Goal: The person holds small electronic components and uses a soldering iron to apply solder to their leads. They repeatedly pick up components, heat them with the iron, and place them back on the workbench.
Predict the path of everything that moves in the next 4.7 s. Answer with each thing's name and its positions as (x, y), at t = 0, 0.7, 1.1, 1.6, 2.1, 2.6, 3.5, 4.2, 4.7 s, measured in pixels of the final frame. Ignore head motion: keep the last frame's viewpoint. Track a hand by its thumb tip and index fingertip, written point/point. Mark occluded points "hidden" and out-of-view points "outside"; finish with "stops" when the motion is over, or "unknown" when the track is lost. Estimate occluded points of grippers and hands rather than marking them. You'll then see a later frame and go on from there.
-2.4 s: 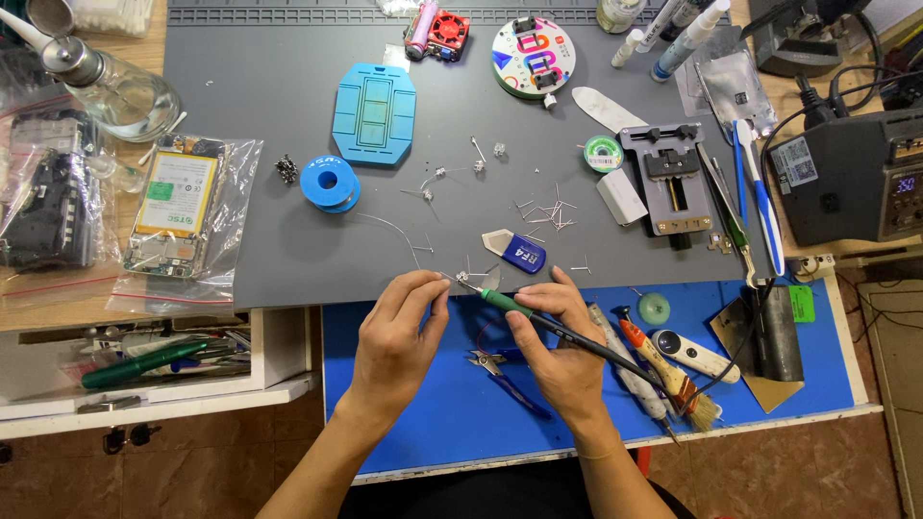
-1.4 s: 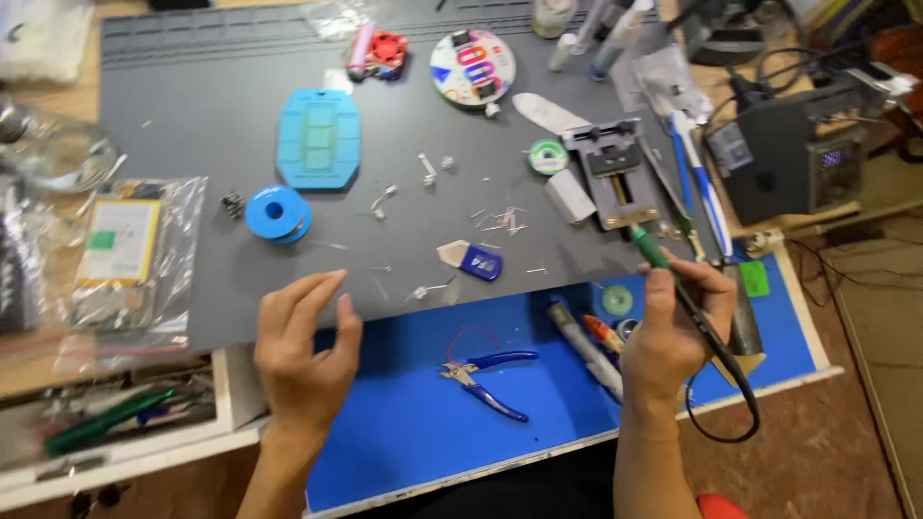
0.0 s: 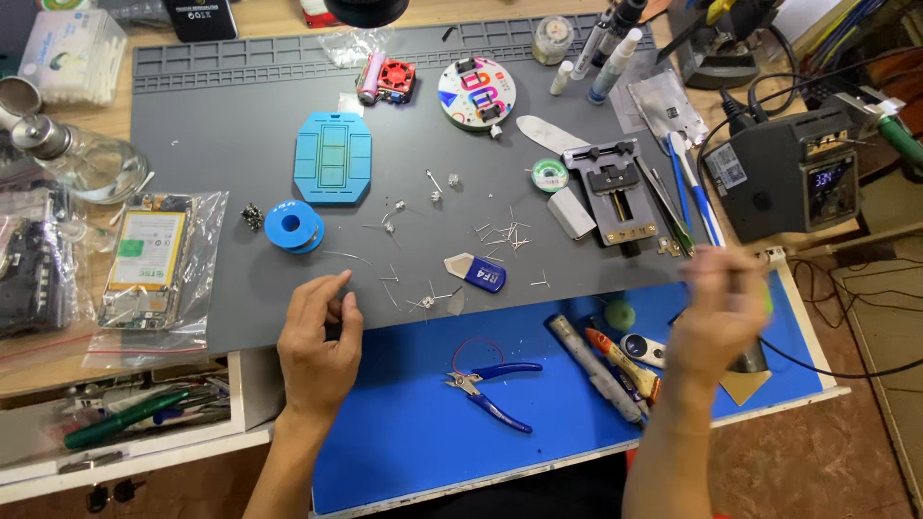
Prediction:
small white component with wire leads: (428, 301) (428, 301) (414, 321) (401, 336) (410, 346) (410, 342) (410, 366) (414, 369) (417, 380)
left hand: (345, 298)/(348, 275) (354, 304)/(362, 282) (408, 347)/(405, 312) (399, 349)/(410, 331) (402, 358)/(414, 339) (405, 364)/(392, 338) (404, 378)/(396, 371) (409, 386)/(403, 364) (408, 395)/(410, 372)
right hand: (711, 262)/(705, 264) (444, 304)/(443, 300) (432, 329)/(433, 324) (440, 341)/(431, 322) (432, 350)/(430, 343) (435, 355)/(435, 347) (424, 375)/(423, 364) (425, 376)/(426, 364) (426, 383)/(421, 369)

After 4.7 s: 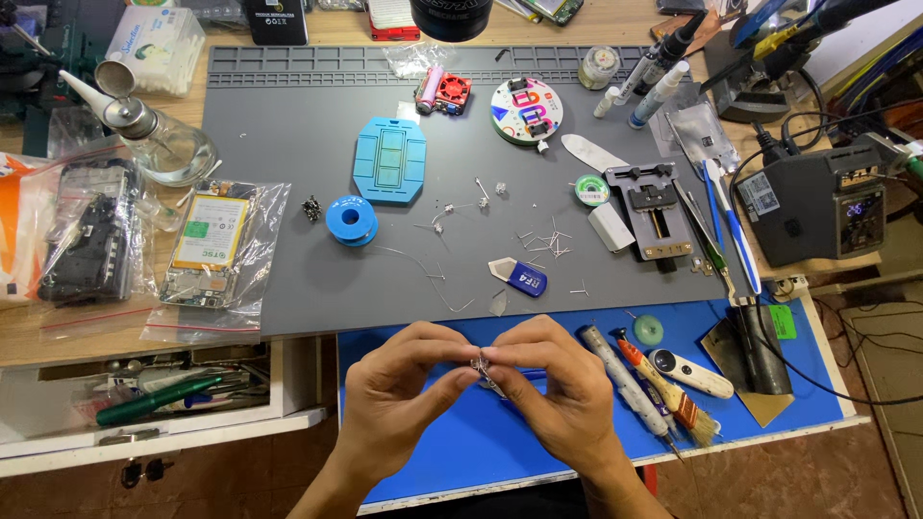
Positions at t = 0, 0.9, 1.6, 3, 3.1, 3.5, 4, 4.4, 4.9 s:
small white component with wire leads: (480, 365) (481, 351) (487, 357) (483, 368) (482, 361) (485, 341) (480, 334) (410, 290) (406, 285)
left hand: (472, 377)/(476, 355) (475, 367)/(480, 336) (481, 377)/(474, 346) (479, 381)/(476, 367) (477, 371)/(473, 359) (480, 355)/(481, 346) (476, 347)/(476, 338) (405, 304)/(407, 291) (400, 293)/(406, 287)
right hand: (490, 367)/(488, 353) (495, 353)/(485, 342) (490, 365)/(494, 350) (492, 379)/(490, 366) (490, 372)/(488, 356) (494, 354)/(487, 345) (490, 350)/(484, 337) (552, 151)/(539, 146) outside

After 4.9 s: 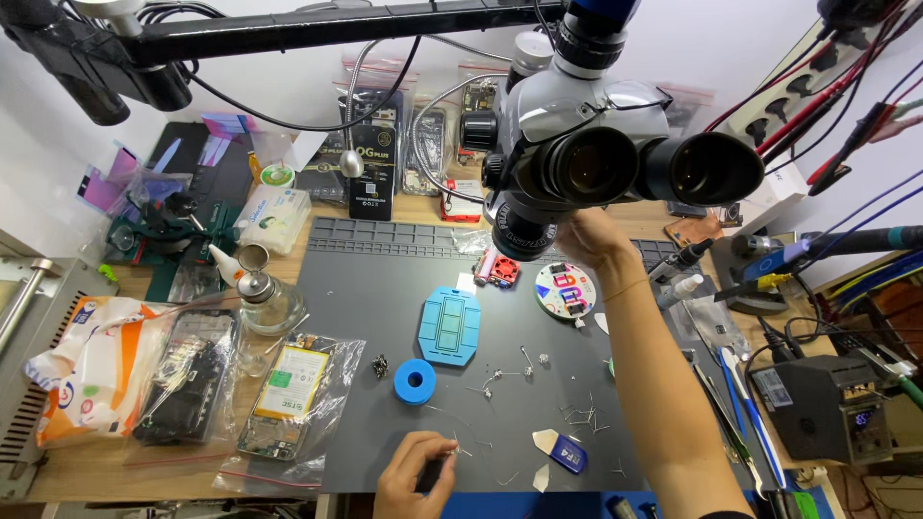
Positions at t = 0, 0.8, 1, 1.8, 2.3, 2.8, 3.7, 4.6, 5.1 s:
small white component with wire leads: (457, 448) (453, 445) (453, 440) (446, 440) (461, 465) (462, 462) (466, 472) outside outside
left hand: (451, 456)/(458, 451) (448, 456)/(452, 446) (447, 454)/(451, 444) (440, 449)/(448, 433) (460, 474)/(456, 459) (457, 467)/(454, 452) (465, 481)/(461, 468) outside outside
right hand: (536, 201)/(529, 178) (556, 199)/(553, 212) (596, 272)/(581, 264) (602, 450)/(595, 438) stops

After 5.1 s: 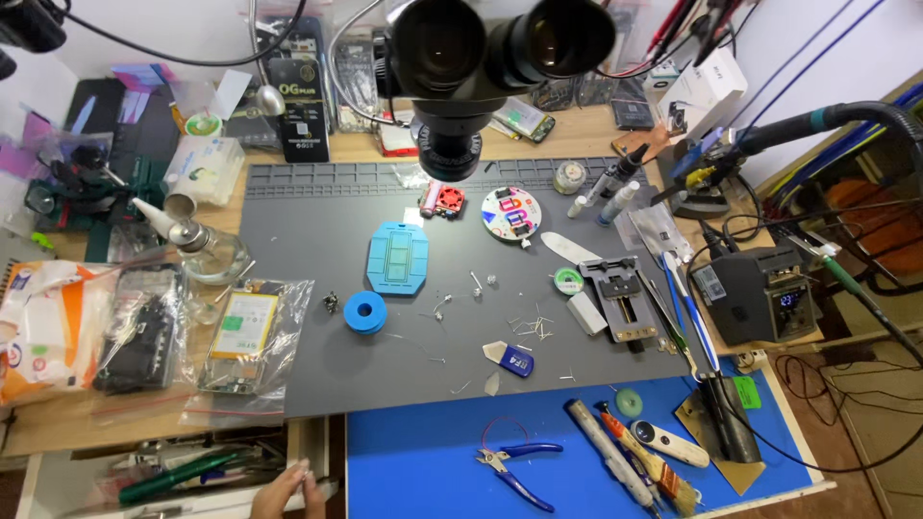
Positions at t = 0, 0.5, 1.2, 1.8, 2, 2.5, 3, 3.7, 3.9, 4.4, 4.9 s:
small white component with wire leads: (306, 467) (314, 488) (479, 352) (478, 328) (477, 332) (477, 334) (478, 337) (479, 333) (479, 335) (476, 329) (476, 327)
left hand: (318, 478)/(308, 464) (316, 497)/(305, 492) (478, 362)/(473, 343) (475, 336)/(476, 324) (478, 338)/(475, 323) (480, 340)/(476, 331) (478, 339)/(475, 337) (483, 339)/(480, 334) (482, 339)/(480, 337) (470, 329)/(473, 323) (470, 334)/(472, 318)

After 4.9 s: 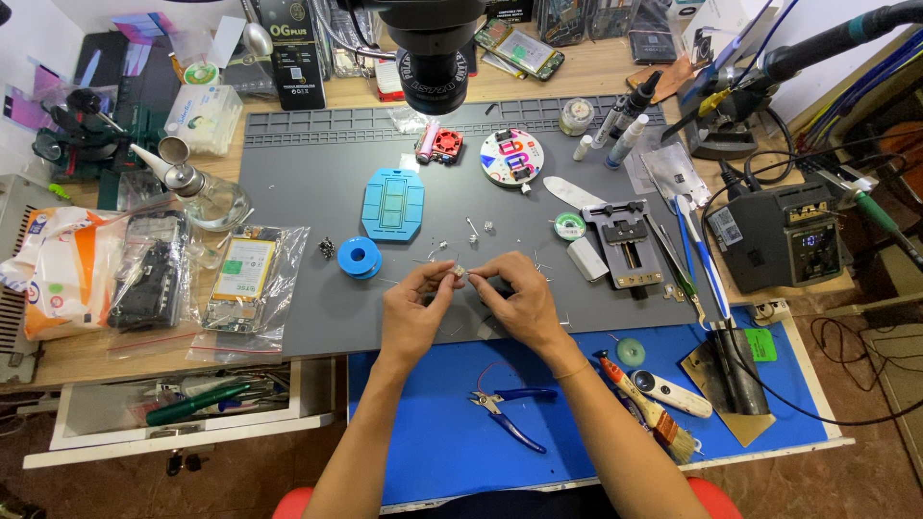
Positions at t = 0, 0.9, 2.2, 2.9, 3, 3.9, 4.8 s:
small white component with wire leads: (460, 272) (474, 285) (476, 287) (471, 280) (467, 276) stops
left hand: (453, 280)/(456, 263) (472, 290)/(473, 282) (472, 295)/(479, 292) (468, 291)/(473, 281) (464, 288)/(468, 275) (451, 278)/(454, 274) (458, 282)/(461, 272)

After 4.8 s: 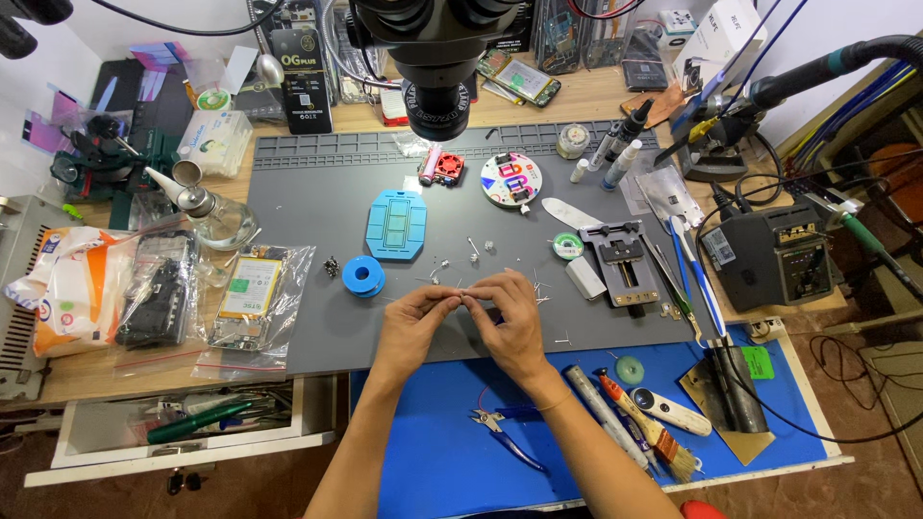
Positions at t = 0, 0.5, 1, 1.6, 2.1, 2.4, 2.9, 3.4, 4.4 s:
small white component with wire leads: (461, 294) (459, 291) (459, 294) (460, 297) (462, 300) (462, 300) (461, 298) (456, 304) (436, 283)
left hand: (459, 299)/(462, 290) (454, 295)/(459, 285) (456, 301)/(435, 271) (455, 304)/(453, 288) (462, 307)/(463, 291) (459, 304)/(461, 291) (458, 304)/(459, 289) (459, 307)/(454, 302) (439, 288)/(433, 269)
right hand: (463, 297)/(465, 293) (466, 295)/(464, 287) (463, 298)/(463, 289) (465, 297)/(463, 292) (467, 298)/(465, 298) (464, 300)/(464, 299) (463, 301)/(466, 295) (460, 304)/(463, 301) (589, 245)/(582, 241)

